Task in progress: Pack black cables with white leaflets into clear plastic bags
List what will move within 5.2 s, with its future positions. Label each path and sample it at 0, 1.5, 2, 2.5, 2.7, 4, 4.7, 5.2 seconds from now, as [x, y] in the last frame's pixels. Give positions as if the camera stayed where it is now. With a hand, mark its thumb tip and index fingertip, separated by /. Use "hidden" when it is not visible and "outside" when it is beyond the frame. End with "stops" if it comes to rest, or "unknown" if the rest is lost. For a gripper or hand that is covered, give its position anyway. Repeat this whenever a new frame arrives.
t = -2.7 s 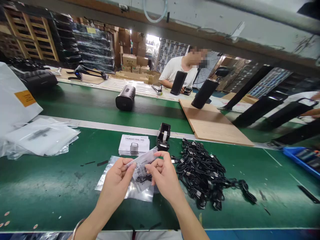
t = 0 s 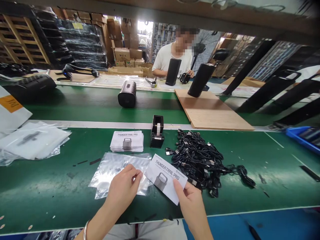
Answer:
white leaflet: [165, 178] [126, 167] [124, 168] [123, 170] [122, 170] [99, 191] [111, 180] [116, 178]
clear plastic bag: [122, 173] [123, 171] [122, 172] [122, 173] [122, 173] [127, 183] [126, 180] [128, 178]
coiled black cable: hidden hidden [199, 128] [152, 171] [147, 180] [121, 192] [123, 185] [127, 180]
left hand: [141, 173]/[142, 181] [144, 177]/[143, 184] [142, 176]/[141, 183] [142, 174]/[141, 181] [142, 176]/[142, 183] [115, 164]/[120, 167] [108, 149]/[121, 150] [119, 160]/[117, 152]
right hand: [173, 180]/[168, 177] [184, 138]/[190, 141] [196, 129]/[195, 129] [157, 168]/[157, 169] [153, 174]/[153, 178] [133, 174]/[129, 150] [145, 161]/[129, 164] [160, 133]/[160, 138]

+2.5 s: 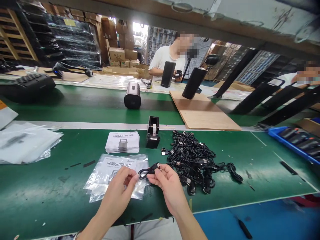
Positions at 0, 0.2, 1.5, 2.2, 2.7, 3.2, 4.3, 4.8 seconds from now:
white leaflet: [119, 171] [118, 171] [114, 186] [115, 180] [117, 179] [117, 177] [119, 178] hidden
clear plastic bag: [118, 175] [117, 174] [117, 186] [119, 181] [122, 179] [122, 177] [120, 178] hidden
coiled black cable: [149, 171] [143, 180] [117, 193] [120, 186] [123, 181] [123, 177] [121, 184] hidden
left hand: [138, 175]/[137, 181] [138, 176]/[138, 183] [111, 165]/[117, 168] [104, 150]/[117, 151] [115, 161]/[113, 153] [116, 159]/[112, 152] [112, 167]/[104, 161] unknown
right hand: [153, 168]/[153, 169] [149, 174]/[149, 178] [131, 173]/[126, 150] [141, 161]/[126, 165] [156, 134]/[156, 138] [148, 141]/[149, 149] [123, 170]/[134, 165] [120, 155]/[120, 143]

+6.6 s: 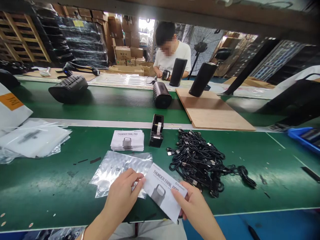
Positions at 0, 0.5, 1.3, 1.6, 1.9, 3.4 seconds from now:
white leaflet: [164, 191] [158, 194] [123, 170] [124, 170] [124, 171] [109, 176]
coiled black cable: hidden hidden [175, 157] [171, 156] [144, 176] [123, 177]
left hand: [143, 178]/[143, 182] [143, 183]/[143, 183] [140, 178]/[139, 184] [142, 177]/[141, 183] [140, 176]/[141, 180] [112, 155]/[118, 154]
right hand: [171, 188]/[172, 195] [166, 192]/[164, 186] [178, 164]/[172, 164] [169, 159]/[167, 155] [149, 176]/[143, 177] [136, 152]/[129, 153]

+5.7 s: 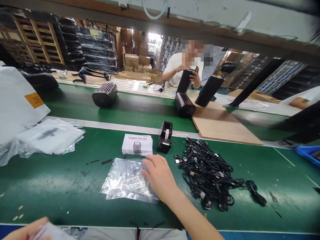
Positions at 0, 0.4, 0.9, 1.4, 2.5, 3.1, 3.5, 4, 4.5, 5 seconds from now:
white leaflet: [138, 144] [133, 144] [123, 154] [166, 170] [179, 183] [180, 181] [177, 185] [170, 193] [157, 179] [153, 182]
clear plastic bag: [131, 180] [131, 180] [131, 180] [141, 180] [141, 176] [143, 176] [143, 177] [140, 176] [134, 180] [129, 179]
right hand: [143, 170]/[143, 161] [138, 155]/[136, 146] [135, 154]/[131, 156] [172, 168]/[166, 165] [189, 185]/[184, 184] [189, 184]/[184, 177] [185, 191]/[180, 187] [180, 196]/[175, 196] [170, 179]/[172, 184] [168, 179]/[169, 184]

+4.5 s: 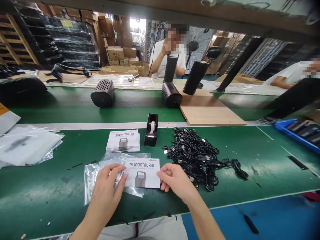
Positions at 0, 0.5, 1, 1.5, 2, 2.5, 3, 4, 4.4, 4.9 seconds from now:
white leaflet: [142, 173] [139, 177] [135, 178] [134, 173] [133, 174] [130, 179] [101, 184] [121, 171] [118, 172] [111, 174]
clear plastic bag: [111, 181] [108, 180] [105, 183] [109, 178] [110, 178] [115, 176] [100, 189] [120, 175] [118, 176] [113, 182]
coiled black cable: hidden hidden hidden hidden hidden hidden hidden [147, 180] [132, 178] [107, 183]
left hand: [125, 176]/[126, 171] [131, 198]/[131, 171] [125, 182]/[121, 185] [124, 182]/[124, 185] [122, 184]/[122, 190] [124, 188]/[128, 190] [133, 202]/[139, 206] [135, 178]/[134, 181] [132, 185]/[134, 188] [99, 163]/[102, 162]
right hand: [155, 171]/[158, 176] [153, 171]/[155, 177] [150, 174]/[152, 179] [146, 172]/[150, 178] [141, 177]/[148, 184] [137, 187]/[136, 199] [129, 180]/[132, 181] [147, 180]/[145, 188] [137, 183]/[131, 177] [106, 184]/[114, 179]

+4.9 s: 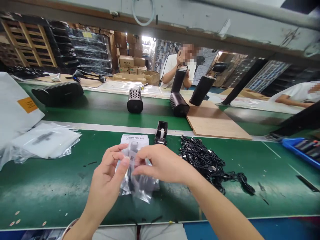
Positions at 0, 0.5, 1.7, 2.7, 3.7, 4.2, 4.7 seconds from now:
white leaflet: [136, 170] [141, 191] [143, 174] [138, 167] hidden hidden hidden
clear plastic bag: [138, 177] [139, 200] [145, 177] [140, 171] hidden hidden hidden
coiled black cable: [133, 177] [131, 213] [146, 176] [141, 174] hidden hidden hidden
left hand: [127, 159]/[126, 160] [137, 183]/[139, 183] [138, 163]/[141, 162] [134, 158]/[134, 165] unknown
right hand: [134, 178]/[139, 174] [159, 193]/[163, 186] [161, 160]/[153, 158] [159, 140]/[159, 146] [161, 148]/[171, 139] [132, 156]/[130, 141] [134, 153]/[130, 157]

